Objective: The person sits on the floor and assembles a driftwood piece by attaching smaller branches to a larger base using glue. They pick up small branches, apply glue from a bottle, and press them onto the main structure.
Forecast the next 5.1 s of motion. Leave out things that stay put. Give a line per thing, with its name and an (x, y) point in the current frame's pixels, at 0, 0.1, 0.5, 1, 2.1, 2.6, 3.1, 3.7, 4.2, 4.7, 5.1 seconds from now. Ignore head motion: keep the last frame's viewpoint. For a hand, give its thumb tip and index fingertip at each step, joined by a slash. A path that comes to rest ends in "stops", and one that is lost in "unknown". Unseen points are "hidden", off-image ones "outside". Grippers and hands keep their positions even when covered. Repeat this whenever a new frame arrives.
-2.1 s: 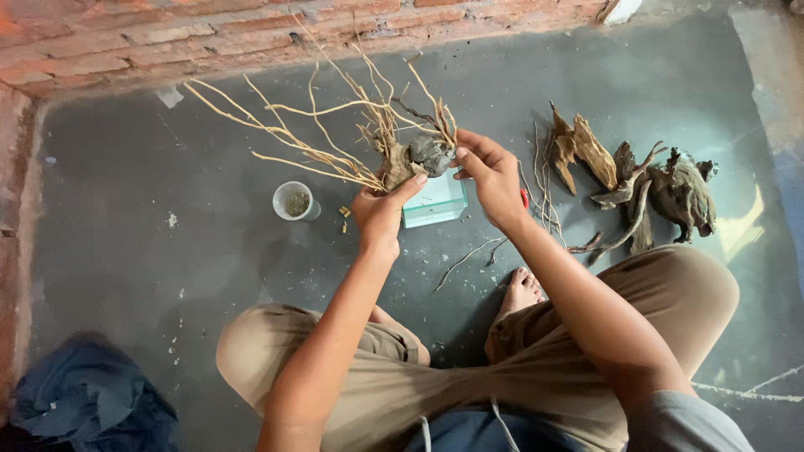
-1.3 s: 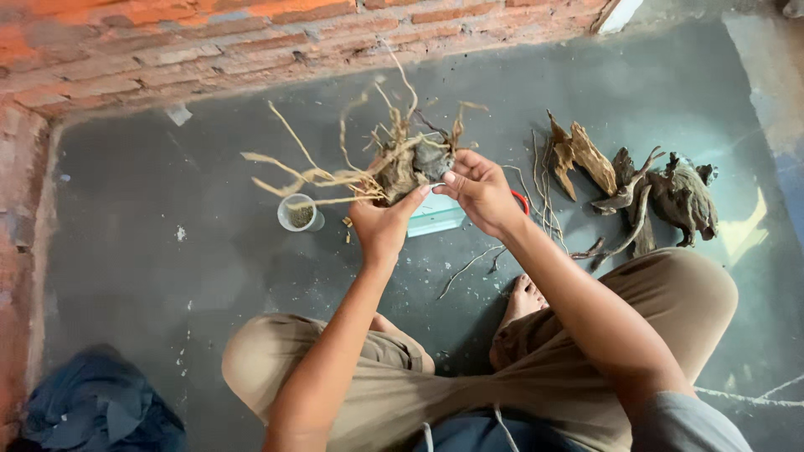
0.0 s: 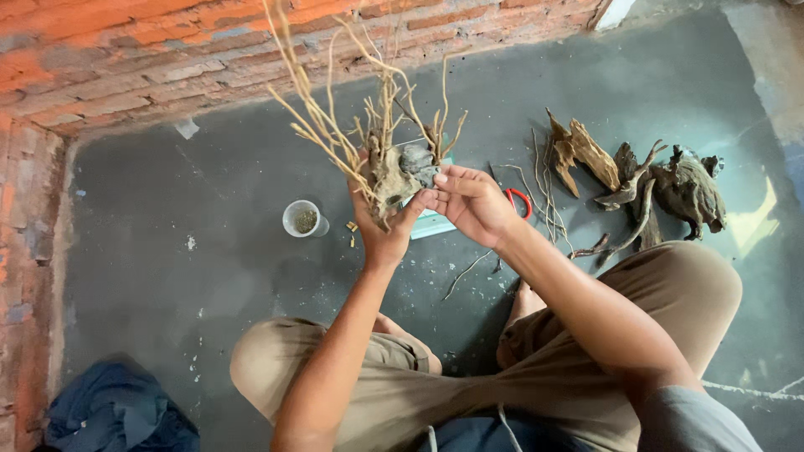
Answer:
driftwood and stone sculpture with thin branches: (394, 171) (389, 173) (376, 170) (389, 176) (392, 175) (392, 176) (377, 176) (369, 178) stops
small white glue bottle: hidden hidden hidden hidden hidden hidden (474, 179) (474, 179) (476, 165) (494, 112) (452, 184)
left hand: (428, 197)/(366, 160) (423, 195)/(366, 162) (416, 191)/(365, 166) (427, 197)/(374, 168) (433, 192)/(379, 166) (430, 192)/(376, 166) (414, 194)/(358, 168) (407, 199)/(350, 164) (399, 191)/(340, 163) (400, 180)/(338, 163) (398, 186)/(344, 166)
right hand: (440, 184)/(435, 182) (433, 185)/(430, 184) (435, 179)/(450, 156) (444, 170)/(440, 166) (451, 168)/(439, 174) (445, 169)/(440, 166) (512, 160)/(514, 137) (460, 198)/(477, 174) (467, 170)/(480, 167) (488, 134)/(500, 109) (443, 204)/(449, 177)

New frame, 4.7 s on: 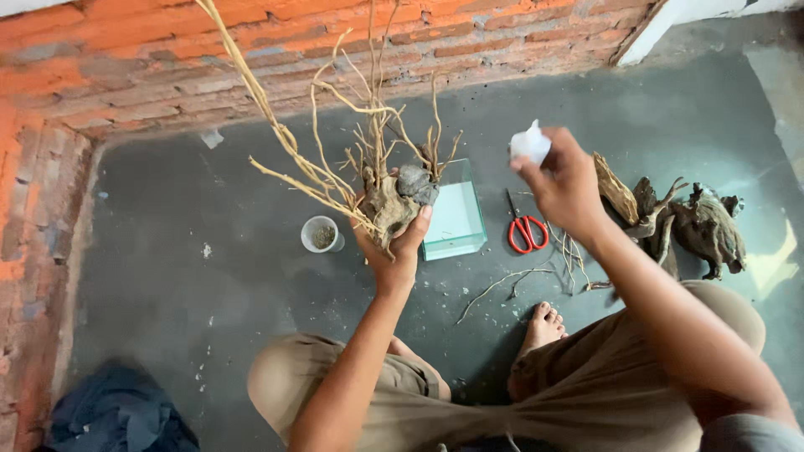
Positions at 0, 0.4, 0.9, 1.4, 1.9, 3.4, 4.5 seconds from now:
driftwood and stone sculpture with thin branches: (394, 196) (400, 200) (406, 202) (409, 203) (409, 204) (411, 204) (404, 203)
small white glue bottle: (529, 146) (487, 215) (482, 213) (484, 211) (487, 209) (486, 206) (513, 202)
left hand: (433, 207)/(371, 187) (431, 213)/(378, 190) (440, 216)/(387, 194) (443, 217)/(392, 192) (442, 217)/(391, 191) (444, 219)/(392, 192) (434, 218)/(382, 191)
right hand: (520, 166)/(534, 142) (475, 234)/(482, 207) (472, 226)/(481, 202) (472, 223)/(481, 202) (476, 221)/(483, 200) (475, 219)/(484, 200) (497, 213)/(501, 193)

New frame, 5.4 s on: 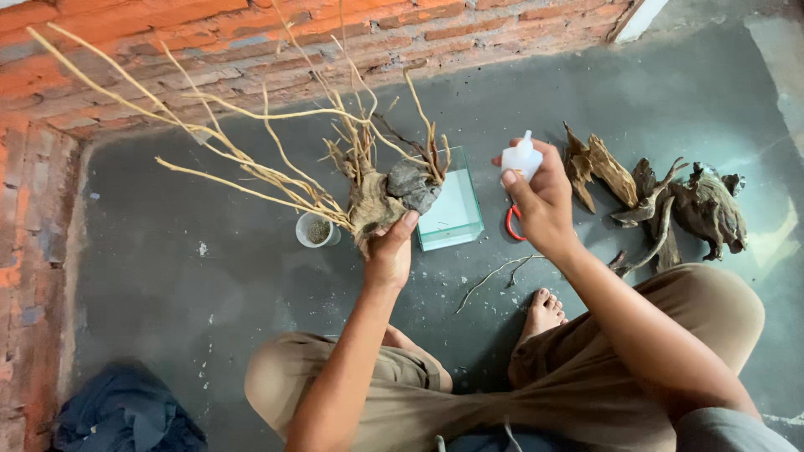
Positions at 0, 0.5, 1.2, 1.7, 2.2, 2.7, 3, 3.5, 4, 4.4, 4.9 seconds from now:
driftwood and stone sculpture with thin branches: (383, 195) (385, 207) (395, 210) (381, 203) (383, 199) (386, 200) (385, 200) (397, 207) (403, 209) (398, 206) (394, 186)
small white glue bottle: (520, 159) (463, 177) (460, 170) (496, 153) (495, 211) (482, 219) (482, 219) (495, 214) (489, 215) (523, 194) (546, 171)
tiny brown twig: hidden hidden hidden hidden hidden hidden hidden hidden (454, 192) (474, 177) (488, 163)
left hand: (419, 214)/(388, 181) (427, 229)/(364, 180) (435, 233)/(362, 200) (425, 219)/(357, 197) (427, 215)/(362, 187) (422, 216)/(362, 187) (424, 217)/(364, 189) (436, 224)/(374, 194) (445, 226)/(382, 198) (435, 222)/(376, 194) (424, 211)/(409, 195)
right hand: (507, 177)/(515, 149) (447, 188)/(456, 172) (450, 184)/(460, 169) (477, 180)/(488, 151) (459, 215)/(461, 191) (452, 214)/(445, 187) (453, 215)/(446, 184) (467, 199)/(463, 189) (460, 199)/(458, 195) (484, 180)/(482, 181) (504, 168)/(504, 167)

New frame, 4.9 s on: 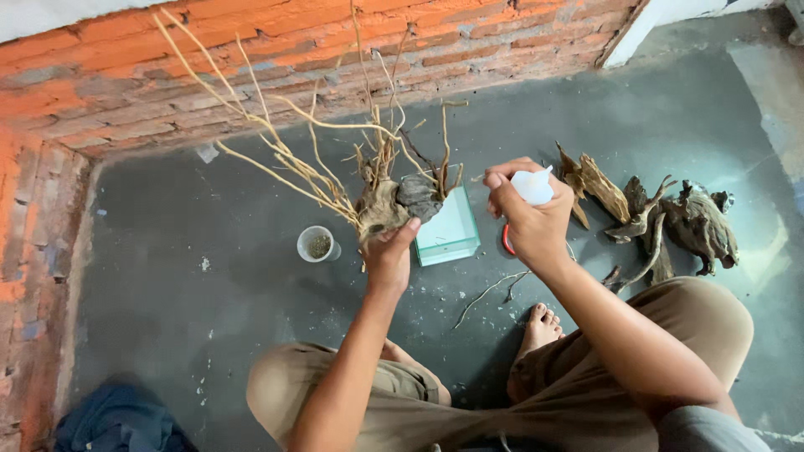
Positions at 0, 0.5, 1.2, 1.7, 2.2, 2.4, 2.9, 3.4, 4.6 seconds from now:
driftwood and stone sculpture with thin branches: (391, 201) (396, 189) (396, 192) (398, 195) (401, 193) (401, 193) (401, 194) (406, 194) (398, 194)
small white glue bottle: (531, 186) (532, 198) (504, 210) (501, 209) (500, 209) (500, 208) (496, 213) (498, 207) (499, 194)
tiny brown twig: (477, 178) (486, 183) (469, 187) (469, 185) (465, 187) stops
left hand: (420, 225)/(405, 210) (419, 219)/(415, 219) (420, 224)/(420, 226) (422, 227)/(423, 227) (425, 212)/(425, 214) (424, 221)/(424, 220) (424, 227)/(423, 225) (425, 210)/(418, 199) (415, 216)/(415, 209)
right hand: (493, 183)/(492, 182) (495, 185)/(496, 184) (478, 195)/(478, 191) (476, 193)/(477, 192) (472, 193)/(473, 190) (474, 191)/(475, 189) (472, 193)/(473, 192) (471, 194)/(470, 192) (467, 194)/(467, 185)

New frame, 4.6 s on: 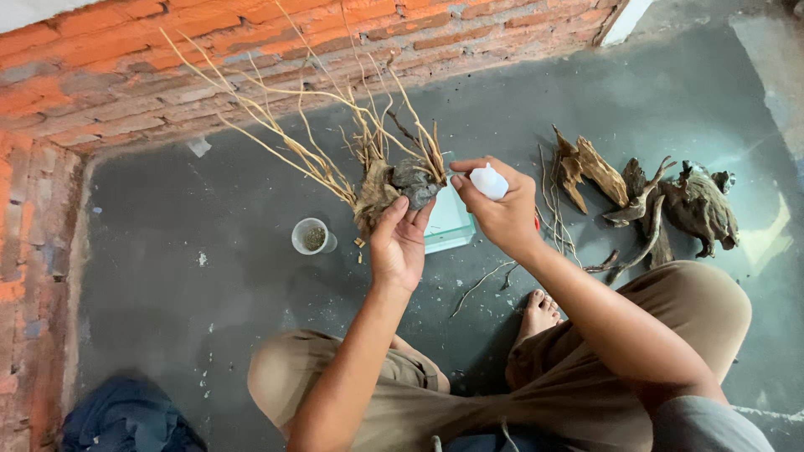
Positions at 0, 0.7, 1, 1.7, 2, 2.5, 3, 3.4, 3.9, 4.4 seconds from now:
driftwood and stone sculpture with thin branches: (387, 185) (389, 185) (388, 185) (406, 176) (413, 171) (422, 179) (429, 179) (436, 180) (431, 193) (421, 195)
small white glue bottle: (489, 182) (496, 178) (502, 173) (531, 149) (574, 135) (572, 140) (574, 143) (582, 144) (577, 146) (541, 157)
tiny brown twig: (448, 175) (453, 174) (460, 167) (483, 142) (521, 126) (521, 135) (521, 136) (527, 138) (524, 142) (493, 158)
left hand: (405, 207)/(404, 199) (408, 211)/(407, 198) (406, 210)/(405, 201) (411, 197)/(402, 193) (431, 189)/(417, 187) (433, 188)/(420, 187) (436, 187)/(417, 184) (437, 188)/(425, 188) (428, 197)/(420, 207) (431, 241)/(435, 246)
right hand: (456, 184)/(455, 174) (460, 176)/(462, 178) (469, 172)/(469, 173) (489, 155)/(492, 154) (529, 134)/(532, 135) (528, 140)/(532, 139) (530, 143)/(531, 142) (536, 144)/(537, 143) (532, 147)/(534, 147) (497, 165)/(500, 164)

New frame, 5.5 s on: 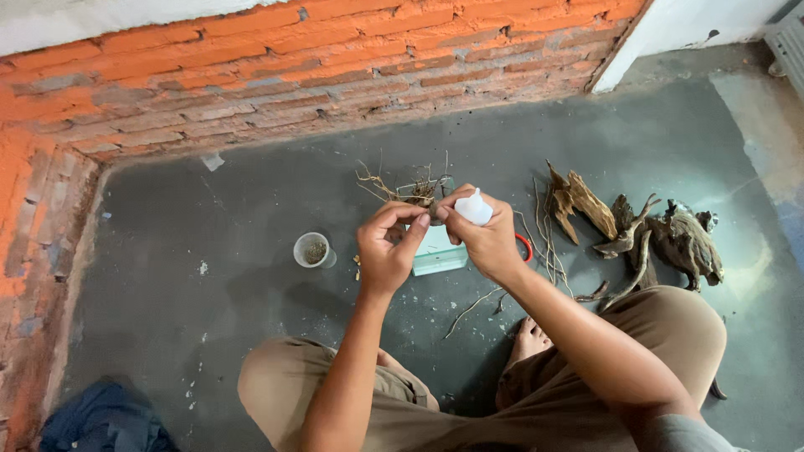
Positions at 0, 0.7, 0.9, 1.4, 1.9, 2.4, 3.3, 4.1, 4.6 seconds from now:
driftwood and stone sculpture with thin branches: (410, 198) (410, 198) (410, 198) (410, 198) (410, 198) (410, 198) (410, 198) (428, 185) (430, 188)
small white glue bottle: (472, 210) (532, 170) (494, 205) (477, 224) (478, 218) (482, 214) (511, 199) (540, 178) (541, 175)
tiny brown twig: (431, 210) (430, 223) (442, 226) (441, 230) (440, 224) (443, 221) (462, 204) (489, 182) (489, 180)
left hand: (425, 221)/(426, 217) (422, 225)/(427, 222) (434, 233)/(437, 227) (442, 243)/(442, 235) (438, 239)/(444, 233) (437, 238)/(445, 234) (418, 233)/(382, 216) (441, 234)/(416, 193) (440, 230)/(414, 196)
right hand: (437, 216)/(439, 216) (497, 172)/(497, 167) (460, 215)/(460, 205) (446, 237)/(446, 235) (445, 232)/(445, 229) (443, 228)/(445, 226) (468, 205)/(470, 202) (497, 182)/(501, 184) (499, 179)/(501, 182)

